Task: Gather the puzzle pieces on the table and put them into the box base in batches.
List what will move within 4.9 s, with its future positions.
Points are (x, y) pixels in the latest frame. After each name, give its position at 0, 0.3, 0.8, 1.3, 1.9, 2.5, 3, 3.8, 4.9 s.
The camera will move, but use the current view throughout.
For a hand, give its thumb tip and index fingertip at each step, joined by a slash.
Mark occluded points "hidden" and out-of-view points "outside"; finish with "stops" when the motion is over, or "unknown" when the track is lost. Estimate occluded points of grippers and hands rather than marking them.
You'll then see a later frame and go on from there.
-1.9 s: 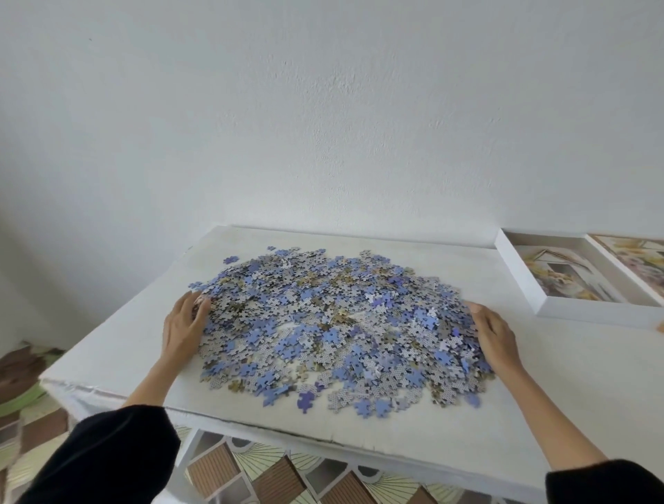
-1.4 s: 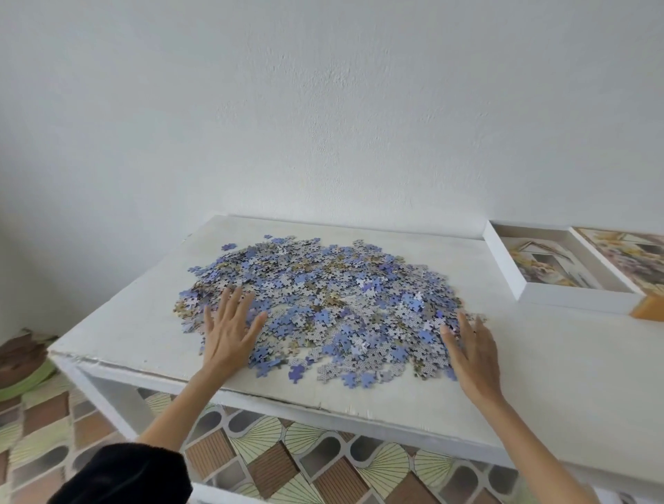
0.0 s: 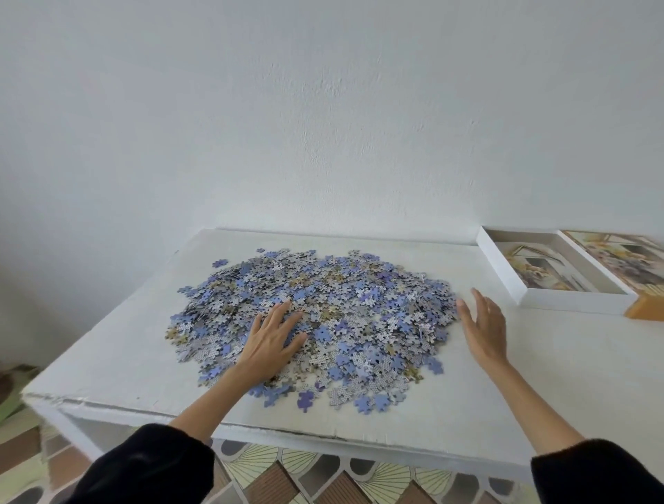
pile of puzzle pieces: (316, 317) (315, 318) (316, 318) (313, 312) (315, 301) (317, 306) (316, 308) (317, 306) (321, 303)
left hand: (307, 333)/(302, 310) (307, 331)/(302, 310) (298, 336)/(301, 304) (331, 391)/(329, 333) (327, 354)/(324, 313) (223, 329)/(218, 309) (226, 310)/(222, 293) (195, 310)/(192, 298) (177, 288)/(185, 281)
right hand: (461, 300)/(472, 288) (440, 299)/(456, 292) (400, 365)/(412, 316) (343, 400)/(365, 328) (333, 351)/(357, 301) (407, 312)/(423, 301) (362, 340)/(395, 300) (315, 342)/(321, 309) (232, 344)/(234, 332)

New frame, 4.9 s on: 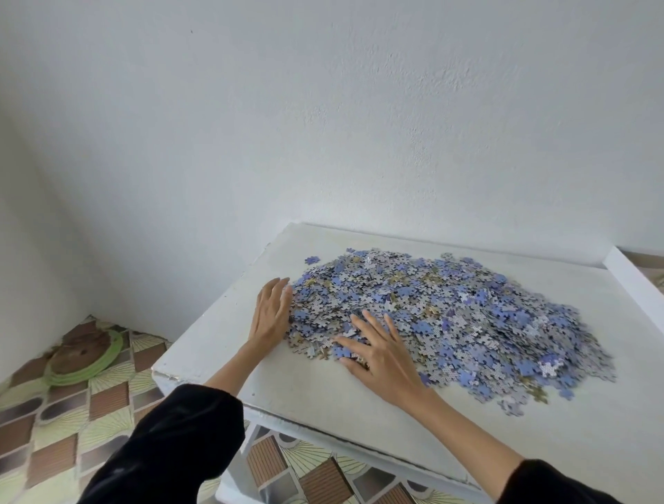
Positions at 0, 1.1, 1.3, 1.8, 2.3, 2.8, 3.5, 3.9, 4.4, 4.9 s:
pile of puzzle pieces: (436, 320) (432, 318) (436, 318) (440, 316) (443, 319) (438, 326) (433, 325) (427, 326) (416, 328) (419, 330)
left hand: (289, 286)/(288, 277) (293, 269)/(294, 269) (298, 280)/(301, 276) (299, 285)/(292, 278) (355, 308)/(320, 286) (304, 275)/(294, 274) (326, 264)/(321, 267) (320, 246)/(316, 249) (339, 234)/(344, 236) (396, 240)/(390, 248)
right hand: (341, 351)/(338, 337) (324, 363)/(310, 344) (327, 359)/(313, 337) (400, 318)/(388, 297) (473, 298)/(469, 279) (494, 299)/(489, 283) (549, 287)/(537, 287) (518, 262)/(509, 262) (472, 246)/(467, 243) (447, 263)/(444, 257)

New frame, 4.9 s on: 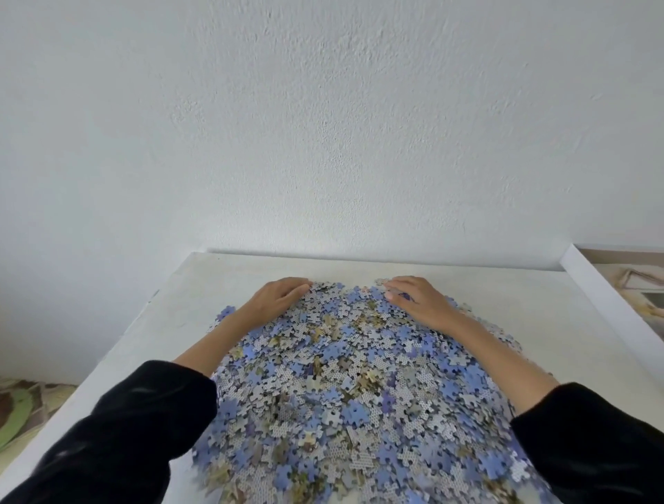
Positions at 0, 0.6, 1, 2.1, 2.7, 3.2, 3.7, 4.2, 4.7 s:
pile of puzzle pieces: (358, 393) (366, 398) (370, 401) (369, 394) stops
handful of puzzle pieces: hidden hidden hidden hidden hidden (318, 390) (323, 390) (325, 385) (332, 381)
handful of puzzle pieces: hidden hidden hidden hidden hidden (393, 372) (392, 370) (388, 361) (391, 337)
left hand: (311, 285)/(314, 281) (343, 378)/(343, 343) (349, 460)/(349, 366) (351, 440)/(341, 345) (351, 436)/(339, 364) (352, 423)/(334, 378) (353, 418)/(335, 370) (339, 388)/(327, 384) (342, 379)/(330, 380)
right hand: (386, 296)/(384, 283) (399, 411)/(383, 330) (418, 471)/(396, 359) (368, 357)/(365, 325) (385, 423)/(362, 338) (379, 412)/(365, 348) (376, 398)/(373, 369) (374, 366)/(371, 351) (378, 340)/(378, 324)

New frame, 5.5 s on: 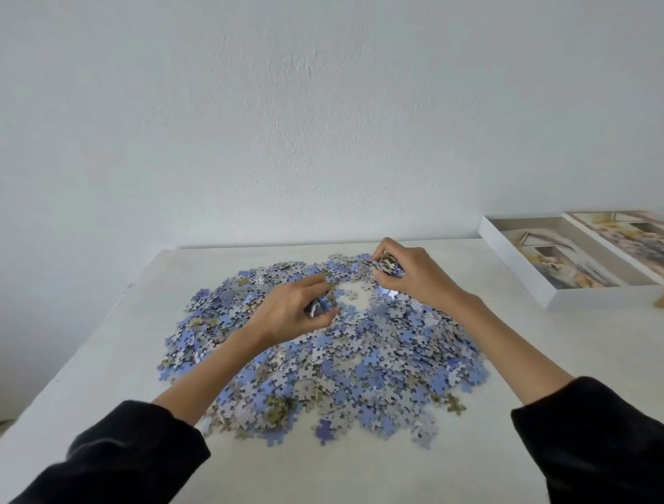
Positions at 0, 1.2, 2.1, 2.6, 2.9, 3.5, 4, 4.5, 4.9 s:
handful of puzzle pieces: (319, 304) (595, 242) (560, 258) (553, 267) hidden hidden hidden hidden hidden
handful of puzzle pieces: (389, 266) (590, 221) (572, 237) (571, 254) hidden hidden hidden hidden hidden
left hand: (339, 306)/(322, 307) (594, 248)/(587, 244) (568, 263)/(557, 255) (538, 226)/(536, 225) (460, 232)/(464, 232) (239, 323)/(218, 315) (273, 325)/(247, 313) (237, 312)/(221, 308) (312, 355)/(298, 309)
right hand: (373, 274)/(374, 264) (573, 228)/(581, 220) (553, 239)/(548, 240) (560, 228)/(549, 221) (501, 244)/(490, 233) (448, 323)/(434, 289) (405, 307)/(409, 291) (438, 312)/(441, 298) (407, 349)/(401, 284)

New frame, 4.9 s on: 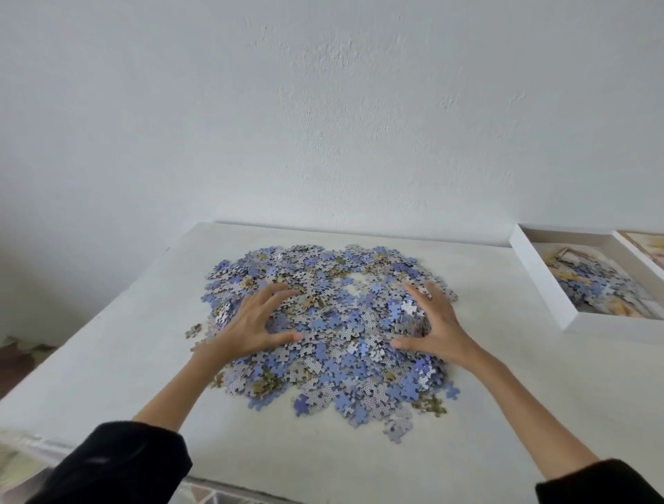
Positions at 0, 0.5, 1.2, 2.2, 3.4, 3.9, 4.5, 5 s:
pile of puzzle pieces: (327, 327) (326, 330) (328, 308) stops
handful of puzzle pieces: hidden (323, 334) (326, 330) (314, 296) (585, 245) (596, 261) (586, 271) (589, 288)
handful of puzzle pieces: hidden (390, 324) (391, 314) (392, 285) (656, 221) (638, 247) (622, 256) (631, 279)
left hand: (301, 332)/(301, 289) (339, 362)/(344, 305) (337, 344)/(332, 326) (332, 304)/(324, 302) (596, 254)/(600, 247) (613, 270)/(619, 264) (597, 282)/(602, 275) (614, 278)/(601, 278)
right hand: (394, 343)/(404, 280) (375, 343)/(371, 301) (377, 326)/(376, 296) (379, 295)/(377, 268) (633, 233)/(631, 212) (621, 255)/(618, 238) (606, 262)/(604, 245) (608, 256)/(611, 247)

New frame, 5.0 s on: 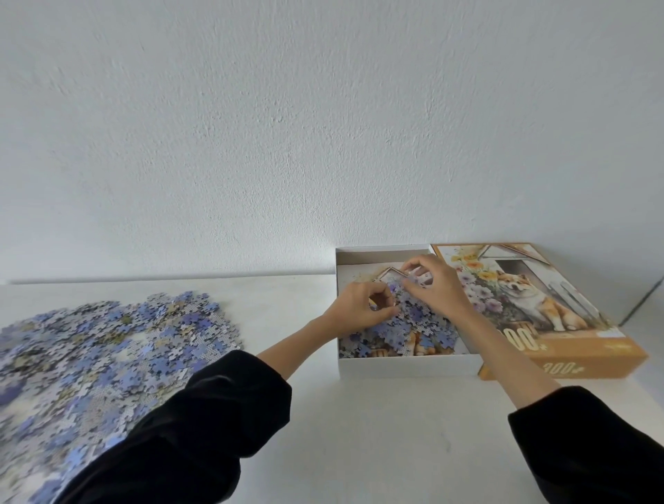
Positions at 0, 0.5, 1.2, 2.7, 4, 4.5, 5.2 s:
handful of puzzle pieces: hidden hidden hidden hidden (44, 381) (23, 364) (99, 338)
handful of puzzle pieces: hidden hidden hidden hidden (117, 378) (112, 346) (176, 307)
left hand: (398, 308)/(389, 308) (378, 278)/(395, 296) (304, 271)/(319, 284) (24, 402)/(52, 325) (51, 392)/(68, 375) (51, 372)/(51, 364) (127, 345)/(126, 339)
right hand: (401, 281)/(402, 271) (412, 268)/(402, 273) (356, 265)/(343, 265) (67, 424)/(137, 331) (105, 398)/(102, 386) (96, 360)/(88, 347) (163, 319)/(153, 310)

